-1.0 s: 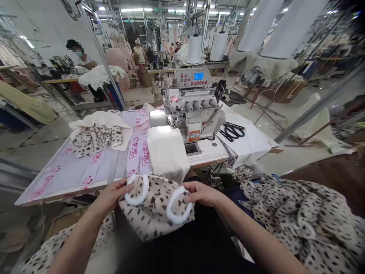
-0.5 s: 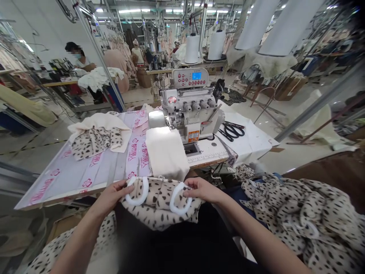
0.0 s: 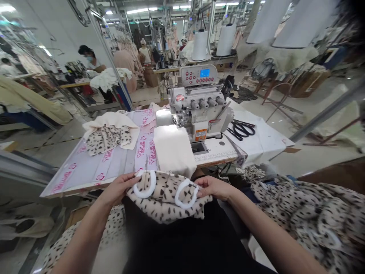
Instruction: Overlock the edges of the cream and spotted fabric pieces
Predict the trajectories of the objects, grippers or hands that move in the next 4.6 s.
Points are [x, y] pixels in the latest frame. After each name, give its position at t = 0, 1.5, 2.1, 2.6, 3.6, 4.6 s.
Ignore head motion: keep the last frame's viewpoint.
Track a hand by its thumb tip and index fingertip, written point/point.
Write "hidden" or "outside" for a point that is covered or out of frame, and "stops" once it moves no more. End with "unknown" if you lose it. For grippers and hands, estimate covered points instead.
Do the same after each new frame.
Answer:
spotted plush fabric piece: [165, 196] [149, 163] [153, 168] [158, 165] [168, 161] [168, 157]
cream fabric piece: [174, 151] [174, 151] [184, 142] [185, 141] hidden hidden
left hand: [141, 178]/[146, 175] [131, 175]/[130, 177] [162, 130]/[158, 130] [166, 131]/[162, 130] [175, 132]/[173, 135] [177, 128]/[175, 132]
right hand: [199, 197]/[193, 192] [188, 177]/[181, 177] [178, 167]/[182, 153] [178, 162]/[183, 167] [181, 172]/[190, 177] [186, 139]/[179, 134]

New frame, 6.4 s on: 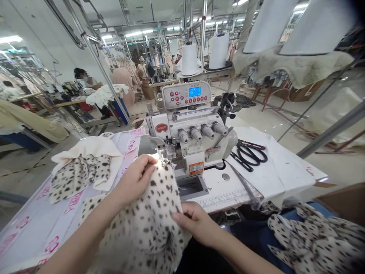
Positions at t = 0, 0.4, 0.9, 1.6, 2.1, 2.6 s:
spotted plush fabric piece: [147, 221] [144, 213] [142, 213] [142, 207] [128, 222] [125, 246]
cream fabric piece: hidden hidden hidden outside [167, 257] outside
left hand: [154, 167]/[157, 165] [149, 153]/[152, 153] [149, 138]/[154, 135] outside outside outside
right hand: [174, 216]/[176, 228] [170, 212]/[171, 218] [165, 200]/[165, 205] outside/[159, 267] outside outside

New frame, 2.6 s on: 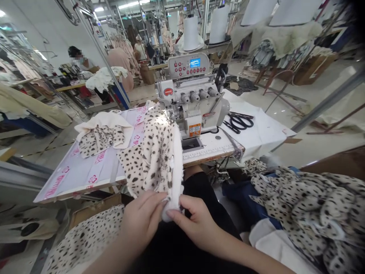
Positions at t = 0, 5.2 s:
spotted plush fabric piece: [149, 156] [152, 132]
cream fabric piece: [177, 171] [134, 151]
right hand: [171, 212]/[169, 216] [182, 146]/[172, 144]

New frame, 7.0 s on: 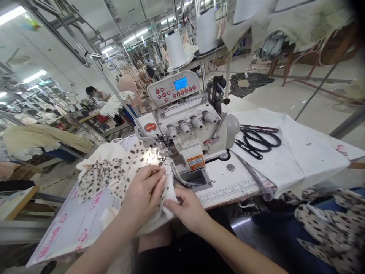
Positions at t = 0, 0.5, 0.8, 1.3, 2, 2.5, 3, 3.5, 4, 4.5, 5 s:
spotted plush fabric piece: [136, 166] [127, 168] [138, 173] [141, 173] [139, 170] [140, 190] [137, 175] [135, 169] [141, 165] [140, 166] [136, 170]
cream fabric piece: [163, 212] [150, 221] [106, 224] [106, 227] [101, 223] [141, 229] [135, 221] [148, 214] [145, 228] [145, 229] [132, 227]
left hand: [163, 180]/[166, 172] [161, 187]/[164, 169] [155, 204]/[156, 194] [151, 207]/[154, 205] [155, 190]/[161, 185] [156, 171]/[159, 169] [155, 171]/[154, 163] [138, 205]/[142, 194] [155, 185]/[160, 179] [162, 181]/[165, 178] [152, 185]/[161, 177]
right hand: [165, 201]/[164, 203] [165, 195]/[164, 192] [168, 196]/[172, 188] [171, 200]/[174, 195] [165, 200]/[168, 213] [163, 202]/[166, 207] [164, 192]/[166, 196] [167, 194]/[162, 202] [164, 197]/[167, 203] [165, 198]/[169, 204] [166, 187]/[168, 183]

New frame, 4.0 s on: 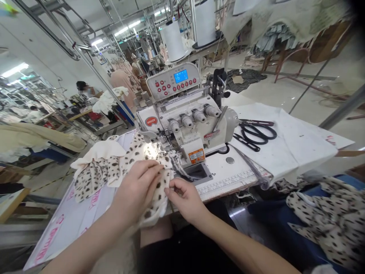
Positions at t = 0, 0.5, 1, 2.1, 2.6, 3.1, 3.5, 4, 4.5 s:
spotted plush fabric piece: [143, 160] [142, 161] [138, 165] [141, 175] [134, 182] [138, 183] [138, 176] [140, 174] [144, 184]
cream fabric piece: [151, 221] [151, 222] [137, 222] [159, 216] [156, 218] [167, 180] [169, 172] [170, 177] [170, 186]
left hand: [159, 179]/[163, 173] [165, 175]/[168, 172] [155, 179]/[164, 171] [150, 209]/[145, 197] [116, 238]/[119, 228] [156, 209]/[166, 203] [167, 182]/[162, 190] [165, 183]/[159, 194] [165, 181]/[170, 176]
right hand: [167, 190]/[170, 196] [169, 192]/[172, 197] [169, 181]/[171, 177] [169, 209]/[166, 210] [168, 211]/[164, 212] [164, 204]/[171, 213] [164, 209]/[168, 219] [164, 210]/[173, 220] [166, 215]/[174, 224]

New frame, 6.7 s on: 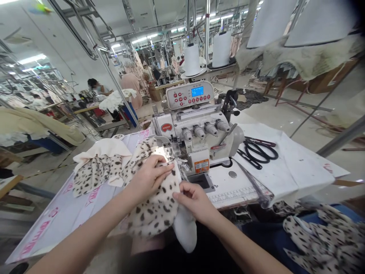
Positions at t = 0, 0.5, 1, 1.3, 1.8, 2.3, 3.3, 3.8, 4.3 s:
spotted plush fabric piece: [152, 194] [150, 179] [147, 190] [147, 187] [151, 189] [155, 207] [164, 176] [129, 173] [136, 199]
cream fabric piece: [185, 227] [183, 224] [175, 239] [179, 246] [183, 244] [187, 241] hidden hidden [165, 260]
left hand: [168, 173]/[176, 167] [167, 212]/[168, 200] [146, 241]/[152, 232] [151, 237]/[158, 231] [171, 230]/[180, 222] [164, 174]/[171, 168] [162, 233]/[163, 218] [134, 203]/[132, 185] outside/[148, 268]
right hand: [175, 194]/[184, 200] [179, 198]/[179, 192] [171, 217]/[164, 210] [170, 216]/[162, 209] [175, 208]/[178, 219] [178, 205]/[175, 209] unknown

